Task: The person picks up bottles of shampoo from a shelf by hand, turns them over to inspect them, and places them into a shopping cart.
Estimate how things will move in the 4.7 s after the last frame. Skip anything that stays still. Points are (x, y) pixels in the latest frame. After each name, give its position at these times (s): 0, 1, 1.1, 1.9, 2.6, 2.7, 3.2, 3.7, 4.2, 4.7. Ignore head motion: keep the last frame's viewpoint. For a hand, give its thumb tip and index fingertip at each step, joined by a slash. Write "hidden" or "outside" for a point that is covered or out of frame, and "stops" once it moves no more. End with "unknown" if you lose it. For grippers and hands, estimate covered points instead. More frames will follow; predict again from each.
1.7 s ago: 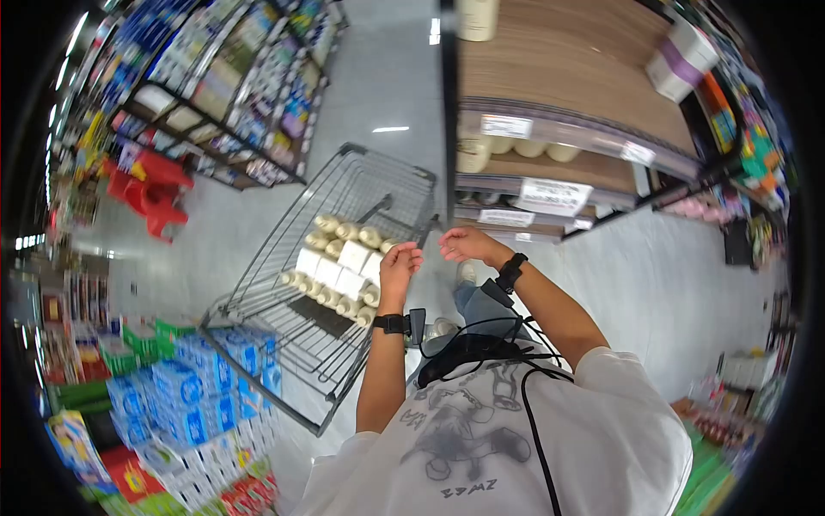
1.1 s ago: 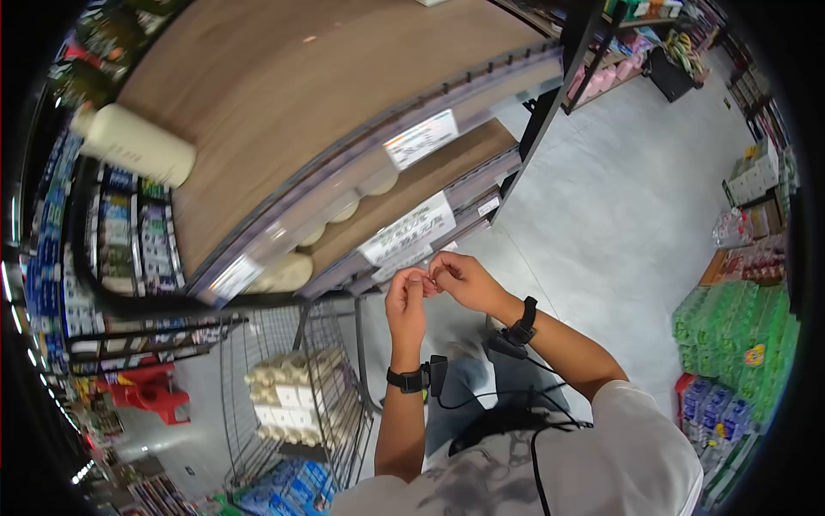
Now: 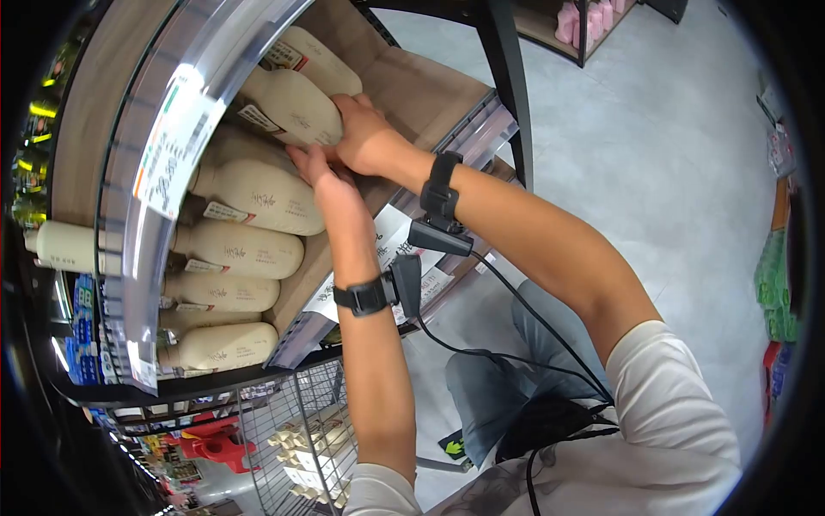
cream pump shampoo bottle: (294, 107) hidden hidden outside (200, 449) (205, 441) (280, 415) (305, 415) (318, 411) (320, 411)

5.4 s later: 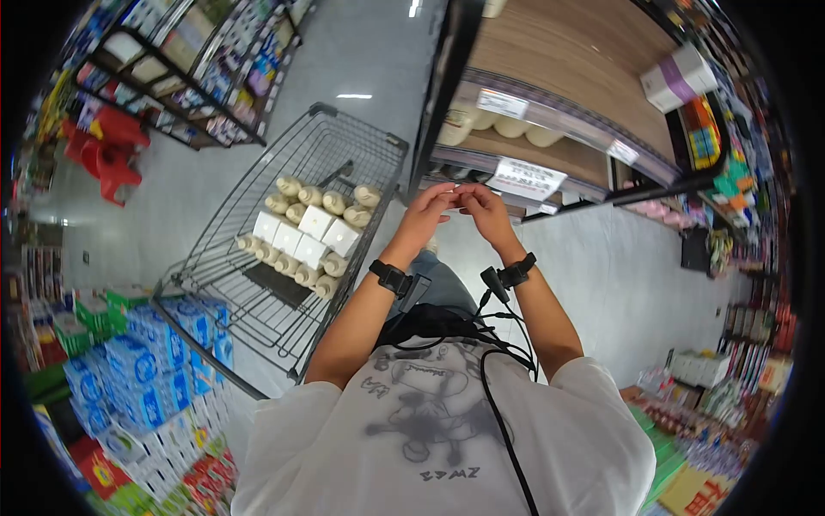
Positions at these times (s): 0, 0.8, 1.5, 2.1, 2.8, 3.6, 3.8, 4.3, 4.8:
cream pump shampoo bottle: hidden (574, 139) (572, 153) (568, 202) (388, 234) (312, 146) (321, 153) (335, 174) (331, 175)
left hand: (445, 197)/(454, 188) (559, 167)/(548, 146) (564, 170)/(556, 149) (557, 231)/(539, 177) (403, 256)/(372, 207) (336, 156)/(302, 143) (340, 162)/(310, 153) (344, 174)/(334, 177) (333, 178)/(331, 174)
right hand: (465, 195)/(457, 191) (563, 168)/(576, 157) (556, 163)/(577, 146) (549, 232)/(562, 188) (412, 255)/(399, 199) (312, 135)/(315, 143) (320, 149)/(323, 153) (332, 173)/(335, 174) (332, 171)/(335, 178)

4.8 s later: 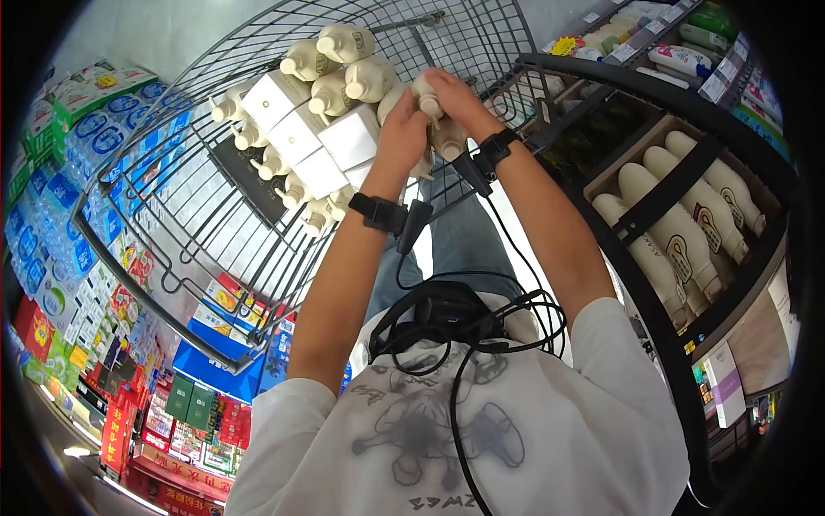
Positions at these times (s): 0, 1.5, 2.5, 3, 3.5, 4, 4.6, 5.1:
cream pump shampoo bottle: (662, 194) (662, 194) (703, 225) (661, 256) (539, 304) (440, 447) (356, 437) (472, 280)
left hand: (429, 115)/(426, 88) (591, 321)/(599, 309) (628, 288)/(649, 283) (605, 321)/(629, 317) (528, 387)/(563, 357) outside (338, 509)/(294, 515) (356, 419)/(332, 382)
right hand: (428, 74)/(421, 75) (576, 329)/(581, 324) (641, 285)/(657, 285) (611, 310)/(629, 334) (528, 390)/(569, 383) outside/(456, 511) (341, 484)/(336, 463) (532, 445)/(433, 343)

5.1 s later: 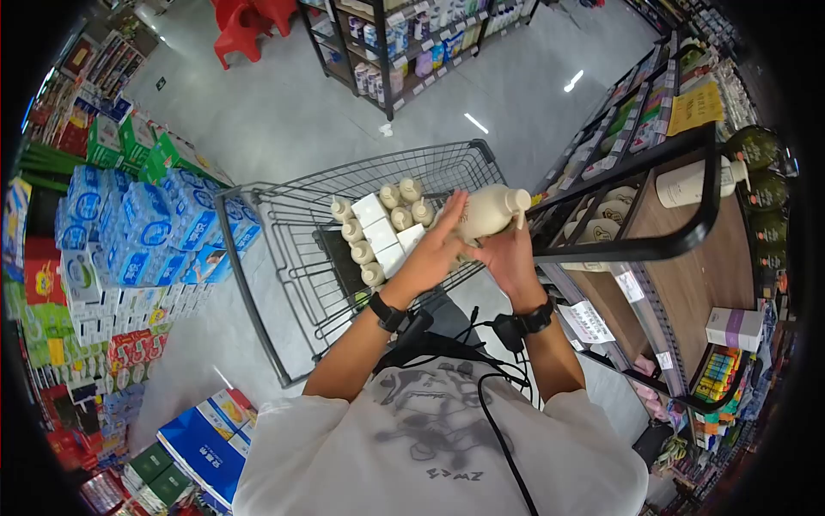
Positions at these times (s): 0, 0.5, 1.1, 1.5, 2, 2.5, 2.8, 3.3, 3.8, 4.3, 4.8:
cream pump shampoo bottle: (490, 212) (451, 181) (438, 204) (438, 209) (440, 206) (435, 194) stops
cream pump shampoo bottle: (587, 260) (587, 260) (587, 260) (587, 260) (587, 260) (587, 260) (587, 260) (587, 260) (587, 260) (584, 263) (584, 302)
left hand: (460, 239)/(461, 195) (450, 162)/(449, 166) (444, 203)/(440, 194) (441, 206)/(438, 200) (426, 184)/(431, 190) (431, 247)/(440, 244) (413, 286)/(422, 282) (503, 326)/(507, 322) (579, 289)/(575, 262) (586, 283)/(586, 260) (575, 311)/(581, 283)
right hand: (518, 204)/(483, 196) (462, 165)/(452, 166) (447, 182)/(442, 189) (440, 191)/(441, 194) (451, 183)/(445, 191) (485, 232)/(479, 228) (503, 309)/(496, 306) (531, 350)/(527, 343) (583, 297)/(601, 289) (583, 274)/(603, 260) (577, 315)/(602, 296)

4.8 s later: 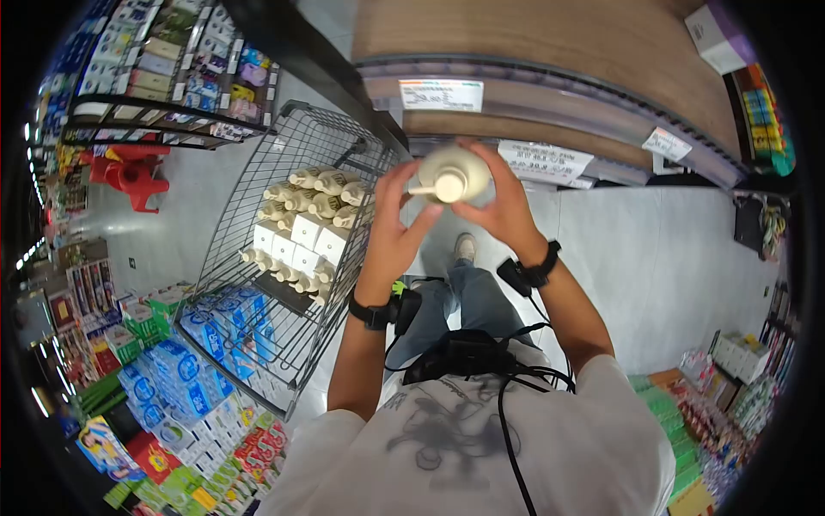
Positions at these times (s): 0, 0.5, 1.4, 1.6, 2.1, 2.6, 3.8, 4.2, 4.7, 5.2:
cream pump shampoo bottle: (452, 177) (380, 235) (252, 171) (239, 155) (248, 162) (262, 167) (273, 168) stops
left hand: (433, 205)/(413, 162) (353, 272)/(345, 220) (239, 184)/(229, 166) (234, 172)/(224, 159) (238, 166)/(246, 167) (251, 163)/(262, 172) (257, 181)/(257, 178) (271, 173)/(270, 163) (340, 194)/(344, 189) (277, 161)/(283, 152)
right hand: (454, 201)/(468, 147) (393, 277)/(374, 211) (258, 179)/(256, 147) (237, 158)/(243, 136) (238, 147)/(248, 149) (255, 156)/(263, 156) (282, 158)/(283, 155) (284, 163)/(275, 163) (349, 202)/(337, 189) (281, 195)/(288, 144)

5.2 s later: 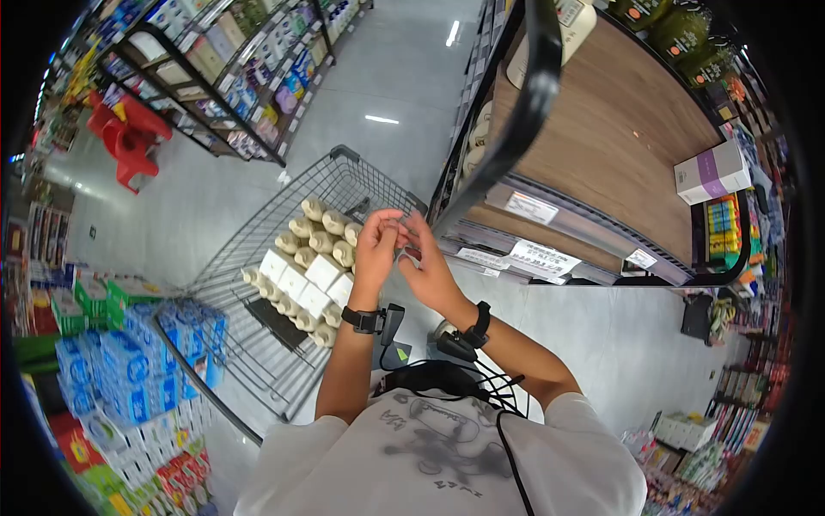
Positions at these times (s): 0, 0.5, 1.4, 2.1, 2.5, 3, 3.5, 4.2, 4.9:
cream pump shampoo bottle: hidden (472, 173) (523, 187) (512, 172) (503, 158) (383, 155) (298, 179) (357, 171) (339, 178)
left hand: (394, 223)/(401, 216) (456, 166)/(458, 148) (515, 205)/(518, 176) (510, 198)/(521, 163) (501, 188)/(513, 143) (391, 178)/(377, 137) (314, 190)/(288, 169) (343, 172)/(347, 172) (336, 171)/(339, 178)
right hand: (401, 257)/(416, 213) (443, 171)/(481, 174) (502, 177)/(536, 188) (462, 187)/(516, 178) (458, 190)/(517, 174) (392, 184)/(418, 157) (301, 185)/(324, 163) (360, 158)/(354, 161) (344, 177)/(342, 174)

